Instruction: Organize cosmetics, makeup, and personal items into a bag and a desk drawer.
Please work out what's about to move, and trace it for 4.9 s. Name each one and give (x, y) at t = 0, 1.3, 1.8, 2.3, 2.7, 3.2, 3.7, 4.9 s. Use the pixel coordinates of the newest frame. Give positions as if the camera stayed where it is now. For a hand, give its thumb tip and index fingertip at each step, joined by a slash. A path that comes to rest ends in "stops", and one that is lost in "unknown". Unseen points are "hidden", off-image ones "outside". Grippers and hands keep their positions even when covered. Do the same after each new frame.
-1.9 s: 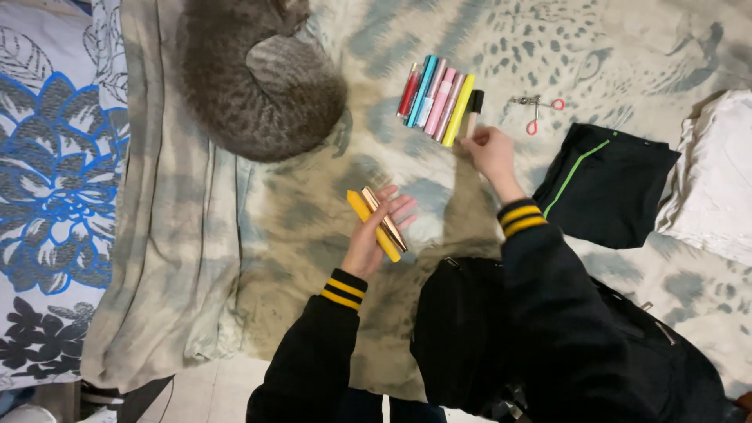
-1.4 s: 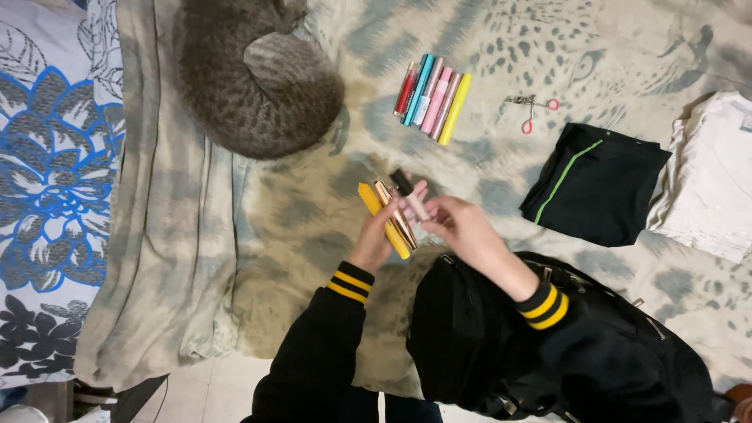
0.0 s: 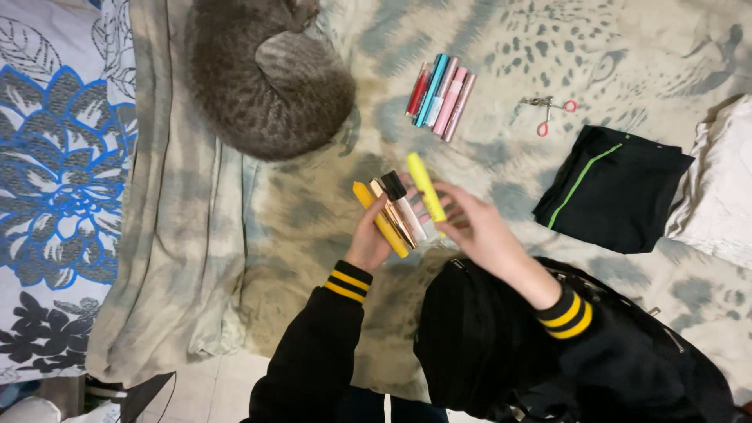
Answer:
orange-yellow mascara tube: (381, 220) (366, 218) (380, 202) (349, 220) (347, 217) (375, 209) (349, 181) (345, 186)
shiny rose-gold tube: (392, 214) (379, 213) (393, 197) (360, 215) (359, 211) (389, 204) (380, 200) hidden
beige concealer with black cap: (405, 206) (390, 201) (410, 193) (368, 203) (369, 200) (386, 174) (391, 188) (382, 177)
bright yellow mascara tube: (425, 187) (400, 196) (425, 191) (380, 199) (381, 196) (403, 170) (400, 178) (399, 183)
slim metallic mauve tube: (459, 107) (456, 123) (379, 218) (340, 228) (337, 224) (368, 218) (364, 221) (363, 226)
light pink mascara tube: (450, 101) (450, 101) (450, 101) (450, 101) (453, 101) (403, 196) (379, 213) (378, 219)
rose tube with white label: (442, 93) (442, 93) (442, 93) (442, 93) (442, 93) (442, 93) (442, 93) (401, 208)
left hand: (384, 194)/(406, 176) (317, 190)/(394, 162) (342, 186)/(414, 157) (306, 196)/(368, 167) (304, 189)/(370, 163) (332, 179)/(404, 161) (326, 180)/(400, 159) (326, 185)/(399, 160)
right hand: (438, 226)/(434, 184) (459, 167)/(459, 152) (398, 256)/(399, 232) (446, 127)/(452, 122) (442, 122)/(455, 114) (415, 230)/(413, 194) (404, 221)/(407, 200) (412, 244)/(408, 211)

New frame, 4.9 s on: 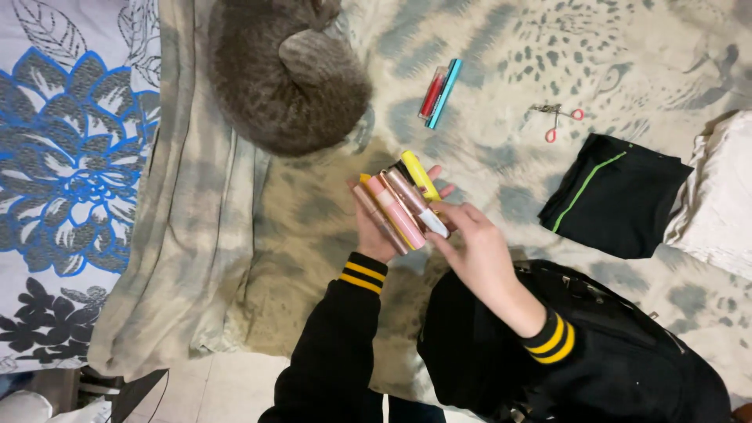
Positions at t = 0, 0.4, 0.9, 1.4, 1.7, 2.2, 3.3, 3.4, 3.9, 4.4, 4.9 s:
orange-yellow mascara tube: (365, 180) (356, 181) (326, 188) (333, 179) (342, 177) (327, 185) (365, 189) (369, 190) (375, 192) (358, 212) (374, 265)
beige concealer with black cap: (402, 172) (404, 194) (374, 198) (383, 190) hidden hidden hidden hidden hidden hidden hidden
bright yellow mascara tube: (421, 177) (418, 191) (390, 195) (397, 185) (400, 175) (391, 191) (432, 190) (436, 192) (438, 196) (419, 222) (443, 285)
slim metallic mauve tube: (381, 220) (372, 220) (345, 226) (352, 217) (358, 217) (345, 223) (360, 201) (364, 202) (374, 214) (355, 231) (371, 290)
light pink mascara tube: (396, 213) (386, 212) (358, 218) (365, 208) (372, 207) (359, 214) (388, 203) (392, 205) (404, 220) (389, 243) (408, 308)
rose tube with white label: (418, 203) (398, 207) (370, 211) (376, 202) (384, 202) (371, 208) (409, 206) (413, 208) (420, 219) (401, 240) (420, 302)
teal mascara tube: (444, 94) (444, 94) (444, 86) (408, 163) (394, 193) (381, 199) (422, 200) (426, 201) (432, 212) (412, 231) (434, 296)
red lip gloss: (432, 94) (432, 94) (432, 94) (432, 94) (432, 94) (432, 94) (380, 225) (383, 226) (396, 235) (373, 251) (382, 304)
eyelash curler with pink handles: (556, 116) (556, 116) (556, 116) (556, 116) (556, 116) (556, 116) (556, 116) (556, 116) (556, 116) (558, 114) (603, 210)
left hand: (347, 177)/(419, 156) (339, 180)/(407, 156) (311, 187)/(376, 161) (313, 184)/(378, 159) (322, 176)/(388, 147) (310, 184)/(376, 157) (344, 182)/(417, 156) (347, 186)/(421, 158) (357, 196)/(428, 169) (342, 212)/(404, 190) (356, 270)/(429, 242)
right hand: (431, 237)/(430, 204) (444, 196)/(446, 187) (426, 118)/(441, 113) (429, 210)/(432, 184) (412, 238)/(413, 208) (437, 137)/(438, 115) (400, 263)/(396, 245) (402, 262)/(397, 243) (472, 227)/(481, 217) (533, 153)/(543, 129) (612, 217)/(610, 211)

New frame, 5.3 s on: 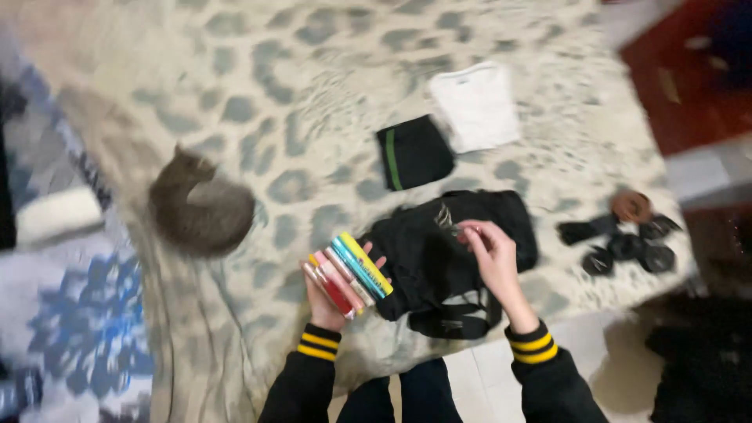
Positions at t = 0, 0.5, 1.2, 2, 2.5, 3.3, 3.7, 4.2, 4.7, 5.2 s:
orange-yellow mascara tube: (313, 260) (548, 348) outside outside outside outside outside outside outside outside
bright yellow mascara tube: (367, 263) (591, 395) outside outside outside outside outside outside outside outside
slim metallic mauve tube: (320, 286) (532, 371) outside outside outside outside outside outside outside outside
light pink mascara tube: (340, 280) (551, 386) outside outside outside outside outside outside outside outside
rose tube with white label: (350, 276) (565, 391) outside outside outside outside outside outside outside outside
teal mascara tube: (358, 268) (597, 409) outside outside outside outside outside outside outside outside
red lip gloss: (336, 294) (537, 391) outside outside outside outside outside outside outside outside
eyelash curler with pink handles: (456, 230) outside outside outside outside hidden outside outside outside outside
left hand: (298, 263)/(351, 240) (539, 339)/(595, 357) outside outside outside outside outside outside outside outside
right hand: (468, 231)/(462, 226) outside outside outside outside outside outside outside outside outside

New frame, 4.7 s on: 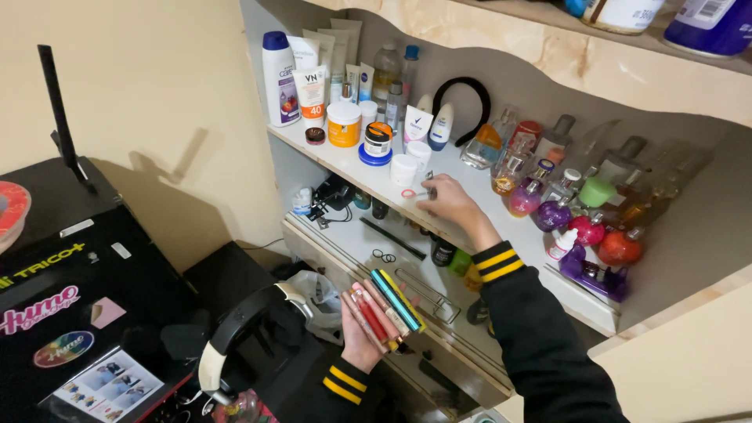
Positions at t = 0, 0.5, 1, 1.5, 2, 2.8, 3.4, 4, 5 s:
orange-yellow mascara tube: (391, 344) (393, 339) (421, 336) (455, 342) (438, 340) (405, 320) (406, 307) (410, 312) (413, 316)
bright yellow mascara tube: (403, 300) (404, 293) (417, 278) (443, 277) (441, 294) (411, 277) (413, 264) (475, 215) (457, 198)
slim metallic mauve tube: (363, 322) (364, 317) (387, 313) (418, 320) (403, 321) (374, 300) (375, 287) (379, 292) (383, 294)
light pink mascara tube: (376, 311) (377, 305) (402, 300) (434, 308) (417, 307) (389, 289) (390, 274) (395, 281) (397, 284)
rose tube with white label: (385, 307) (388, 301) (414, 298) (447, 304) (431, 304) (398, 282) (399, 270) (405, 276) (409, 277)
teal mascara tube: (395, 301) (397, 295) (416, 288) (458, 299) (490, 250) (452, 195) (442, 198) stops
red lip gloss: (371, 317) (372, 312) (398, 309) (427, 314) (412, 315) (382, 295) (384, 280) (387, 286) (391, 289)
left hand: (342, 290)/(386, 275) (342, 285)/(385, 270) (364, 281)/(408, 265) (390, 290)/(436, 270) (378, 289)/(422, 269) (355, 267)/(394, 255) (350, 257)/(397, 240) (356, 260)/(401, 252) (360, 262)/(406, 254)
right hand: (420, 205)/(424, 184) (428, 208)/(428, 192) (444, 341)/(429, 305) (491, 333)/(490, 312) (505, 292)/(516, 281) (435, 226)/(430, 210) (438, 300)/(430, 278) (473, 245)/(478, 229) (433, 226)/(434, 211)

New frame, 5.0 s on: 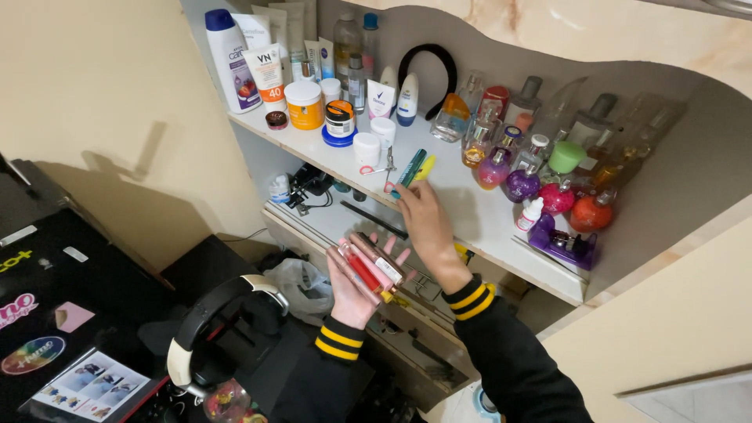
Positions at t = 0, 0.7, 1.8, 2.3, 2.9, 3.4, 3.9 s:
orange-yellow mascara tube: (385, 296) (390, 287) (389, 291) (392, 284) (388, 280) stops
slim metallic mauve tube: (354, 276) (358, 266) (356, 271) (361, 265) (361, 262) (364, 266) (366, 268)
light pink mascara tube: (368, 264) (373, 254) (371, 259) (374, 253) (370, 246) (380, 257) (381, 258)
rose tube with white label: (377, 257) (378, 249) (431, 189) stops
red lip gloss: (362, 270) (367, 261) (365, 265) (368, 259) (374, 261) (422, 227) (442, 197)
right hand: (399, 203)/(399, 187) (403, 287)/(394, 266) (421, 215)/(422, 203) (414, 225)/(413, 207) (398, 296)/(387, 280) (424, 257)/(431, 245) (430, 224)/(430, 213)

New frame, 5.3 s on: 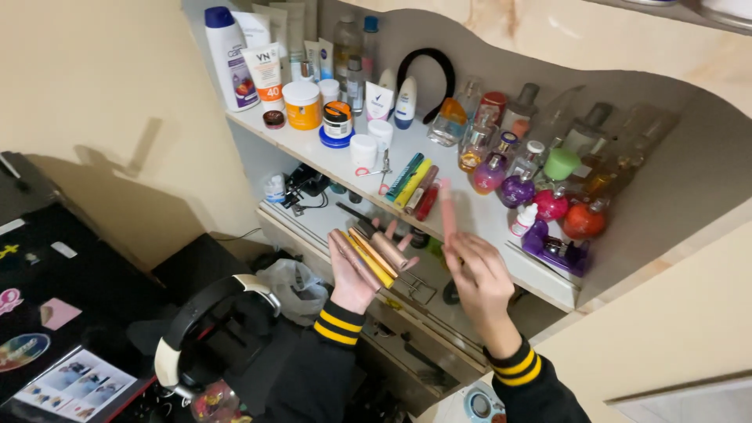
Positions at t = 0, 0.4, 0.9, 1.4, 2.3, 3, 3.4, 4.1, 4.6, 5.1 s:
shiny rose-gold tube: (375, 254) (378, 254) (376, 253) (376, 252) (379, 254) (380, 252) (381, 253) (477, 221) (465, 216) (462, 218)
beige concealer with black cap: (383, 244) (387, 245) (385, 245) (385, 242) (461, 215) (452, 208) stops
left hand: (328, 232)/(376, 219) (330, 232)/(379, 219) (330, 233)/(377, 219) (332, 230)/(383, 215) (335, 231)/(387, 218) (335, 230)/(387, 217) (339, 230)/(392, 216) (342, 232)/(396, 222) stops
right hand: (444, 250)/(453, 240) (435, 237)/(437, 224) (423, 239)/(428, 220) (418, 276)/(404, 260) (453, 245)/(458, 233) (406, 276)/(409, 251) (411, 283)/(399, 267) (462, 251)/(469, 237) (452, 252)/(461, 231) (389, 305)/(380, 287)

